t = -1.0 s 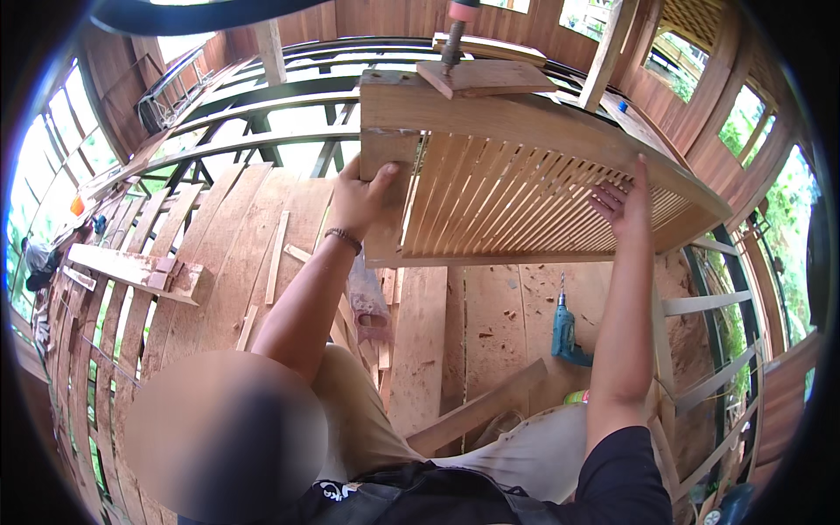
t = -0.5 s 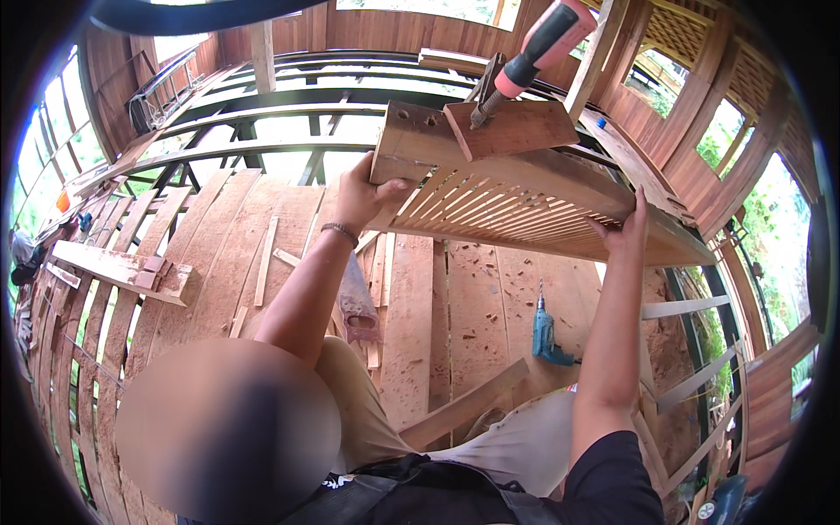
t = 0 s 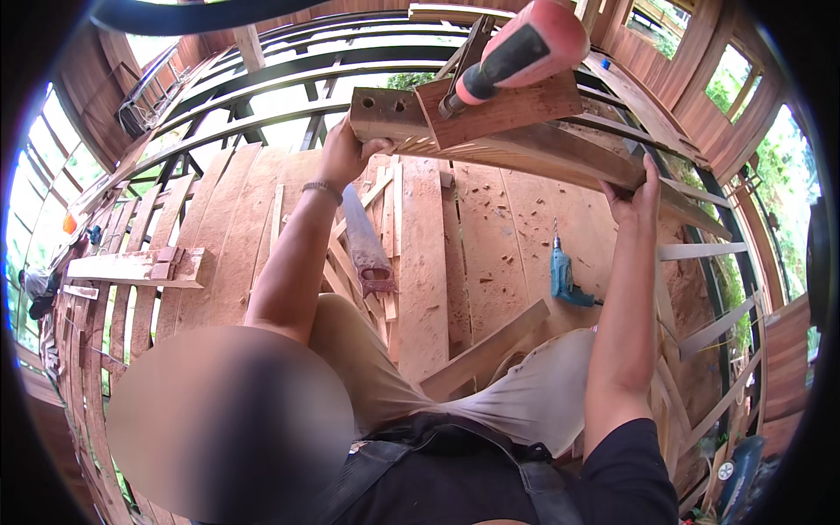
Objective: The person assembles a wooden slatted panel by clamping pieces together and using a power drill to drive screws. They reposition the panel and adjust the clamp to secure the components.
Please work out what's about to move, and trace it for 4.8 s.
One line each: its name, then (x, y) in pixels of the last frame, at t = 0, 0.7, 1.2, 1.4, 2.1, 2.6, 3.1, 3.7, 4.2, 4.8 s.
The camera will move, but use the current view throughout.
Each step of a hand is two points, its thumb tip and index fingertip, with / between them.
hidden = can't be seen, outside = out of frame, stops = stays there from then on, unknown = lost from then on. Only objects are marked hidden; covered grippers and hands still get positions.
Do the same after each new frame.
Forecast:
slatted wooden panel with clamp attached: (512, 147) (518, 185) (524, 163) (507, 160) (498, 154) (495, 141) (508, 138) (514, 142) (506, 132) (478, 133)
left hand: (397, 146)/(375, 117) (374, 158)/(378, 167) (354, 135)/(366, 143) (345, 135)/(353, 137) (381, 114)/(375, 129) (382, 113)/(382, 123) (406, 114)/(392, 101) (403, 120)/(389, 112) (385, 56)/(377, 62) (415, 38)/(395, 52)
right hand: (643, 157)/(632, 157) (605, 191)/(595, 189) (587, 184)/(576, 178) (569, 185)/(557, 188) (565, 202)/(554, 202) (568, 213)/(562, 210) (570, 217)/(561, 206) (566, 223)/(546, 201) (546, 207)/(523, 188) (372, 286)/(388, 273)

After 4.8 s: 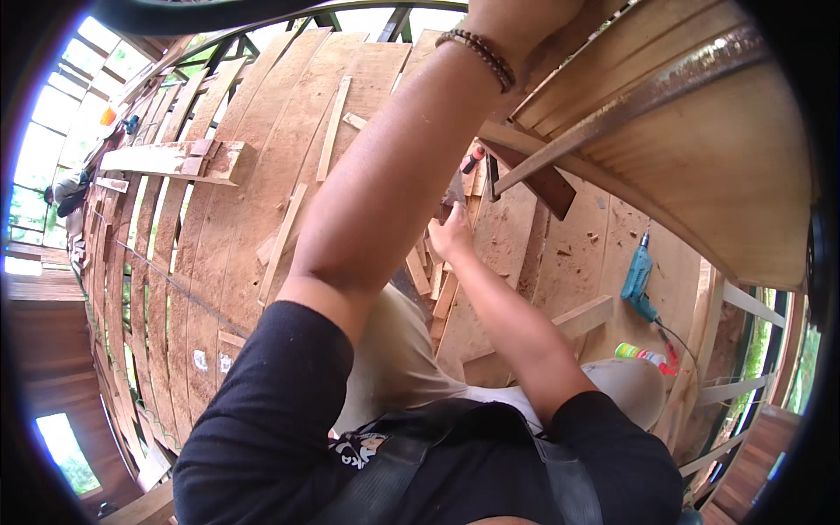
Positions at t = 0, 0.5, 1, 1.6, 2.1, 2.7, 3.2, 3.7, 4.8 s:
slatted wooden panel with clamp attached: (669, 125) (656, 105) (670, 129) (694, 153) (699, 144) (680, 138) (668, 136) (678, 132) (692, 126)
hand saw with reddish handle: (453, 194) hidden hidden (440, 157) stops
long brown wooden block: (562, 329) (562, 329) (562, 329) (523, 294) (517, 274) (496, 262) (494, 263) (501, 258) (506, 250)
left hand: outside outside outside outside outside outside (511, 0)/(490, 1) outside outside
right hand: (434, 219)/(456, 206) (425, 206)/(454, 199) (451, 279)/(450, 269) (547, 330)/(551, 292) (508, 225)/(538, 209) (485, 229)/(513, 218) (487, 225)/(513, 217) (505, 214)/(520, 214) (599, 281)/(601, 283)

